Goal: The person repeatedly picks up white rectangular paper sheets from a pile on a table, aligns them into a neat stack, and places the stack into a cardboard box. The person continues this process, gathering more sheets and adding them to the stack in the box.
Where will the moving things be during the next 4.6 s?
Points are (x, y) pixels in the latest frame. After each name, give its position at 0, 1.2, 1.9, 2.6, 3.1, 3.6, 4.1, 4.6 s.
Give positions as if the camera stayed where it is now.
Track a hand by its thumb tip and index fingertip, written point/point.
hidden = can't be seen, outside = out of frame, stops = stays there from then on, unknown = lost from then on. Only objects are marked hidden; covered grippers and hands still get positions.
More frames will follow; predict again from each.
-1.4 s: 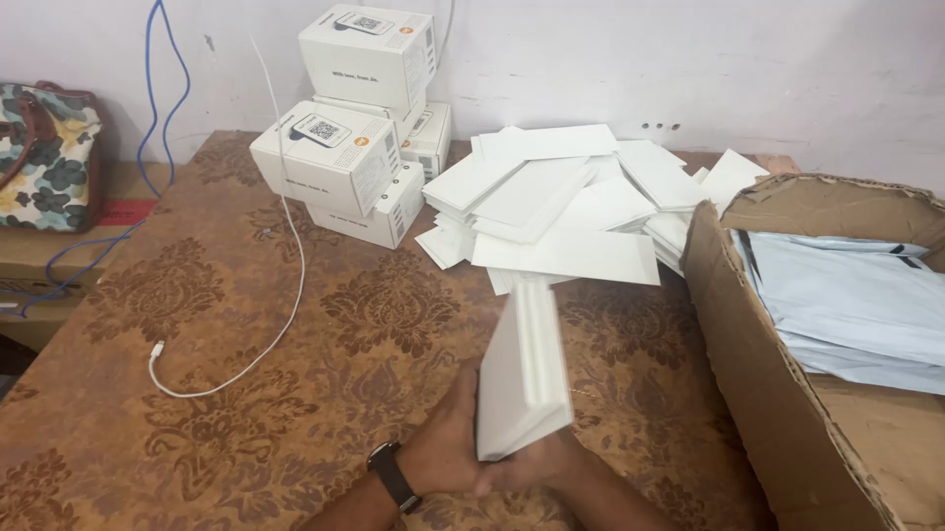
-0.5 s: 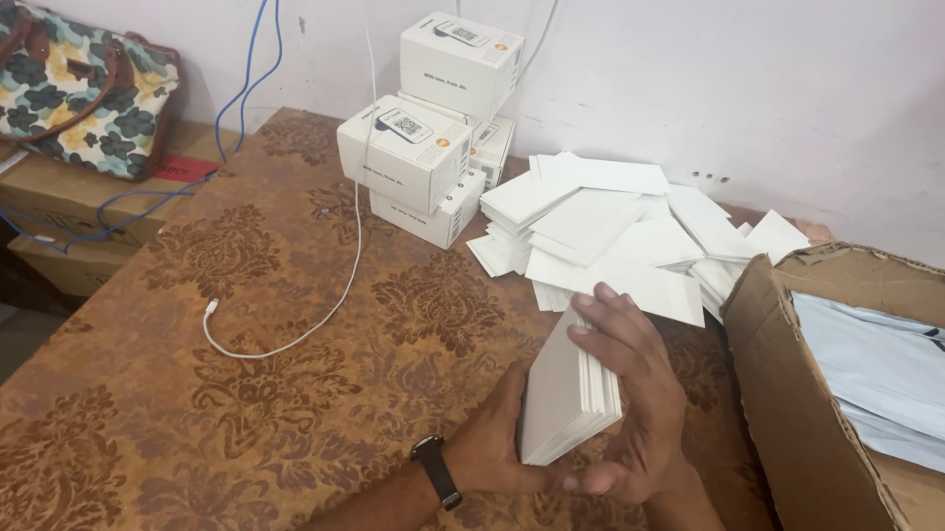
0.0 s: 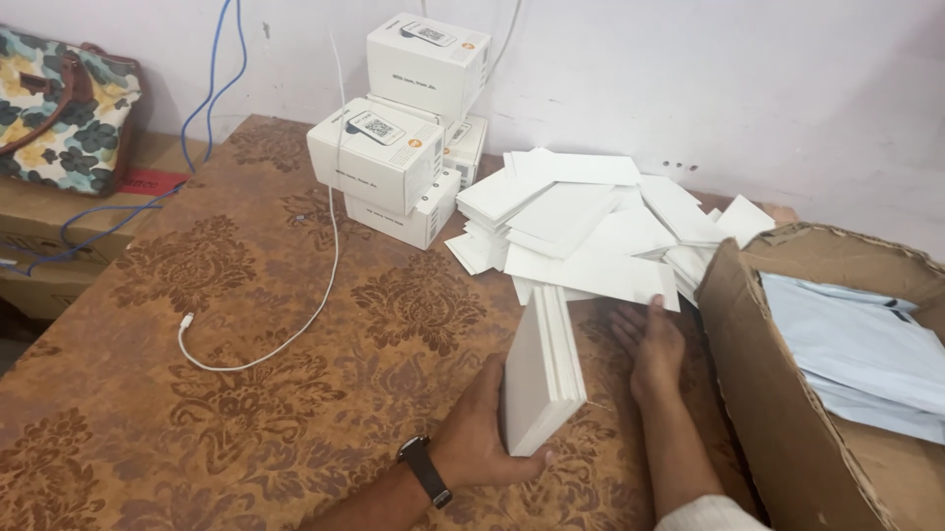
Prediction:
stack of white paper sheets: (542, 369) (530, 344) (565, 382) (485, 309) (510, 311) (544, 321) (572, 350) (562, 349)
white paper sheet: (628, 235) (628, 235) (628, 235) (614, 238) (617, 267) (606, 282) hidden hidden
left hand: (545, 450)/(524, 355) (536, 423)/(494, 323) (544, 462)/(531, 362) (500, 378)/(445, 306) (523, 386)/(472, 312) (546, 420)/(499, 316) (550, 442)/(532, 351) (535, 429)/(518, 347)
right hand: (662, 301)/(645, 304) (505, 440)/(504, 361) (569, 464)/(611, 349) (533, 282)/(553, 237) (664, 320)/(689, 315) (614, 318)/(623, 319) (598, 371)/(606, 247) (649, 402)/(620, 243)

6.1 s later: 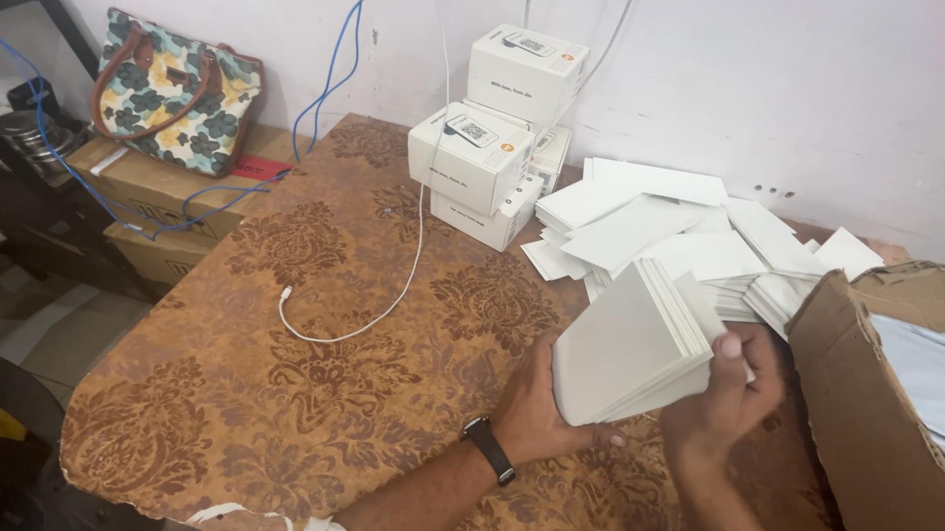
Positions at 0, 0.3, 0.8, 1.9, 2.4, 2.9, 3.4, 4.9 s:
stack of white paper sheets: (631, 347) (642, 360) (638, 376) (575, 319) (610, 342) (625, 361) (635, 373) (622, 459)
white paper sheet: (700, 257) (700, 257) (700, 257) (673, 301) hidden hidden hidden hidden
left hand: (620, 443)/(568, 328) (621, 446)/(584, 348) (613, 458)/(585, 347) (597, 400)/(534, 299) (606, 429)/(576, 324) (599, 444)/(588, 348) (604, 451)/(589, 347) (622, 461)/(620, 378)
right hand: (730, 343)/(710, 338) (727, 436)/(731, 297) (723, 442)/(668, 302) (700, 315)/(696, 321) (687, 402)/(655, 287) (626, 456)/(656, 309) (692, 438)/(739, 259) (614, 479)/(667, 382)

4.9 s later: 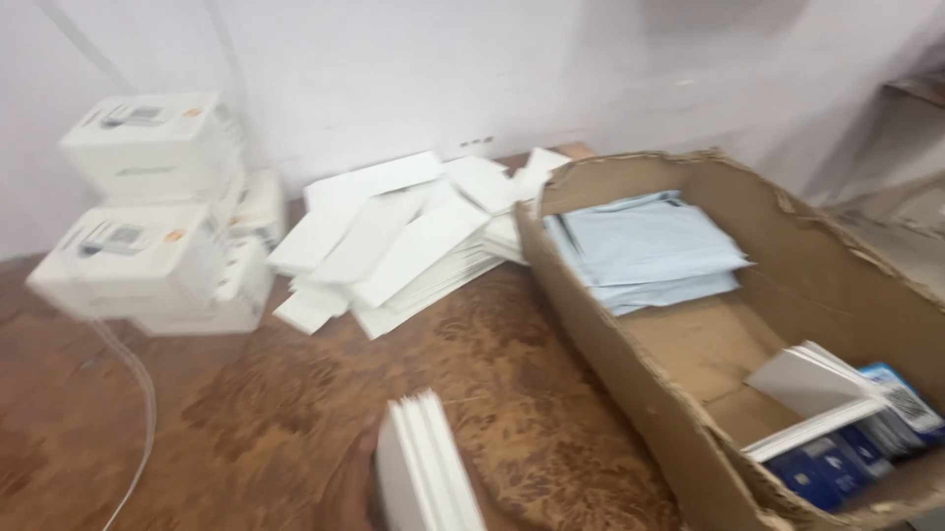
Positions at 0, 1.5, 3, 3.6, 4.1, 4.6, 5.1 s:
stack of white paper sheets: (427, 472) (700, 358) (699, 358) (685, 367) (700, 362) (712, 364) (712, 364)
thick bundle of white paper sheets: (418, 251) (418, 251) (418, 251) (418, 251) (418, 251) (418, 251) (380, 235)
left hand: (444, 463)/(409, 389) (366, 449)/(350, 436) (398, 437)/(387, 424) unknown
right hand: (405, 514)/(419, 386) (727, 406)/(670, 335) (715, 422)/(670, 321) (707, 338)/(748, 328) (729, 335)/(735, 310) (581, 264)/(573, 207) (378, 310)/(340, 275)

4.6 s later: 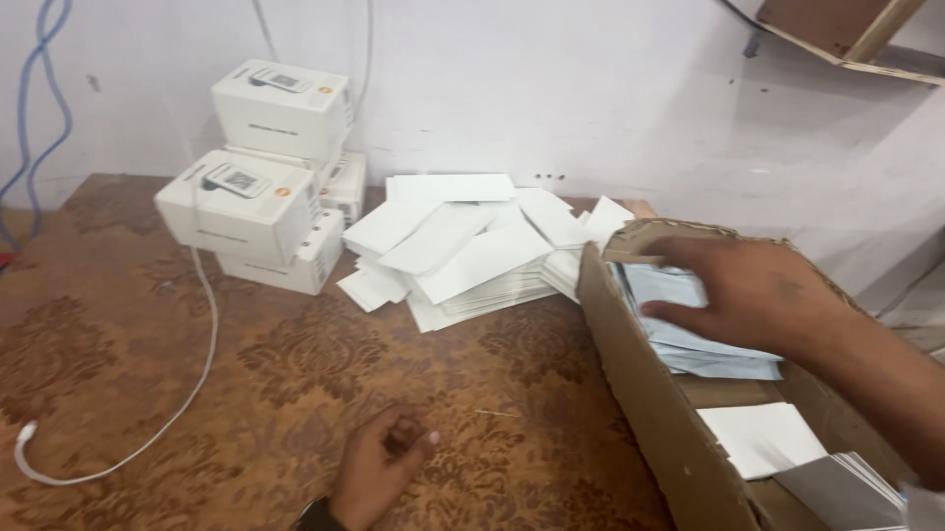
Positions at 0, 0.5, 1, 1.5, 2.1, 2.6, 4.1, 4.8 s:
thick bundle of white paper sheets: (475, 260) (447, 243) (476, 269) (460, 388) (437, 394) (460, 391) (441, 406) (443, 367)
left hand: (432, 435)/(425, 419) (432, 429)/(424, 410) (430, 431)/(399, 385) (515, 446)/(447, 361) (506, 435)/(495, 394) (485, 449)/(406, 372) (485, 467)/(482, 417) (471, 429)/(411, 327)
right hand: (652, 314)/(651, 260) (434, 310)/(408, 270) (488, 309)/(498, 278) (489, 372)/(493, 357) (418, 416)/(454, 387) (476, 351)/(496, 358) (489, 507)/(483, 350) (496, 415)/(500, 334)

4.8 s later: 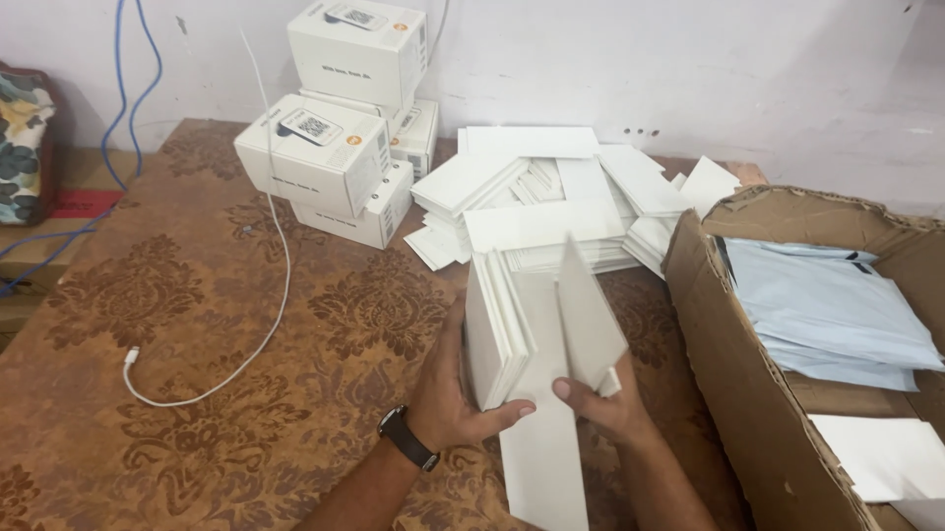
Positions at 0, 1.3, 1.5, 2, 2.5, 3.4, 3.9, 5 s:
thick bundle of white paper sheets: (499, 330) (513, 316) (515, 318) (532, 322) (572, 358) (556, 341) stops
left hand: (526, 402)/(468, 284) (537, 406)/(483, 291) (538, 409)/(484, 295) (542, 420)/(496, 302) (534, 425)/(513, 309) (541, 444)/(520, 326) (549, 445)/(510, 310) (527, 442)/(517, 326)
right hand: (554, 389)/(565, 300) (570, 356)/(579, 310) (543, 366)/(556, 308) (538, 377)/(542, 345) (544, 386)/(555, 334) (510, 450)/(516, 346) (531, 449)/(534, 328) (545, 408)/(558, 338)

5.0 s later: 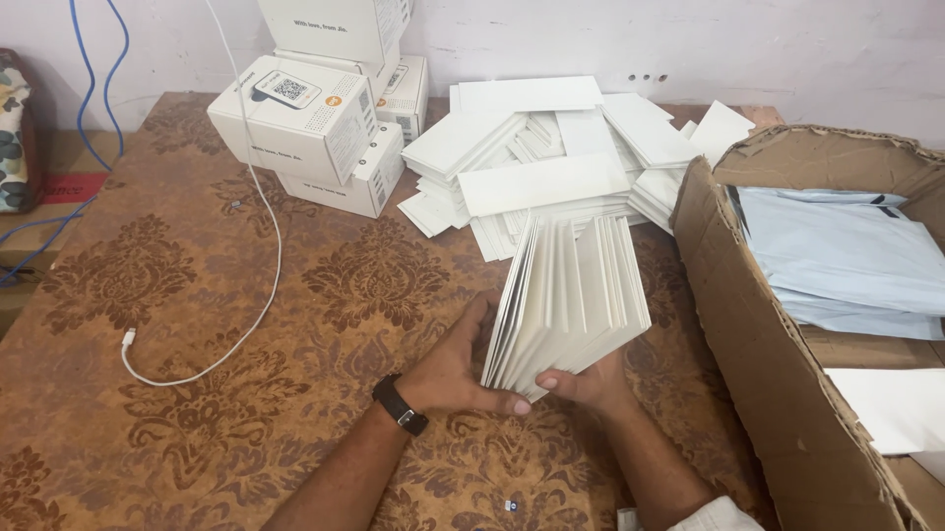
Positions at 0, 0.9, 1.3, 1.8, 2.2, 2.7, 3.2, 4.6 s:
thick bundle of white paper sheets: (561, 307) (452, 310) (505, 312) (470, 314) (455, 312) (433, 329) (418, 332) (415, 335)
small stack of white paper sheets: hidden (632, 326) (610, 328) outside outside (826, 362) (827, 379) (829, 382)
left hand: (525, 411)/(514, 295) (493, 386)/(495, 349) (512, 394)/(509, 307) (501, 391)/(503, 328) (502, 385)/(501, 336) (500, 371)/(487, 324) (494, 405)/(480, 363) (491, 418)/(485, 386)
right hand: (546, 376)/(558, 306) (580, 363)/(637, 285) (554, 377)/(579, 313) outside outside (920, 423)/(847, 319) (845, 401)/(807, 337) (875, 422)/(833, 340)

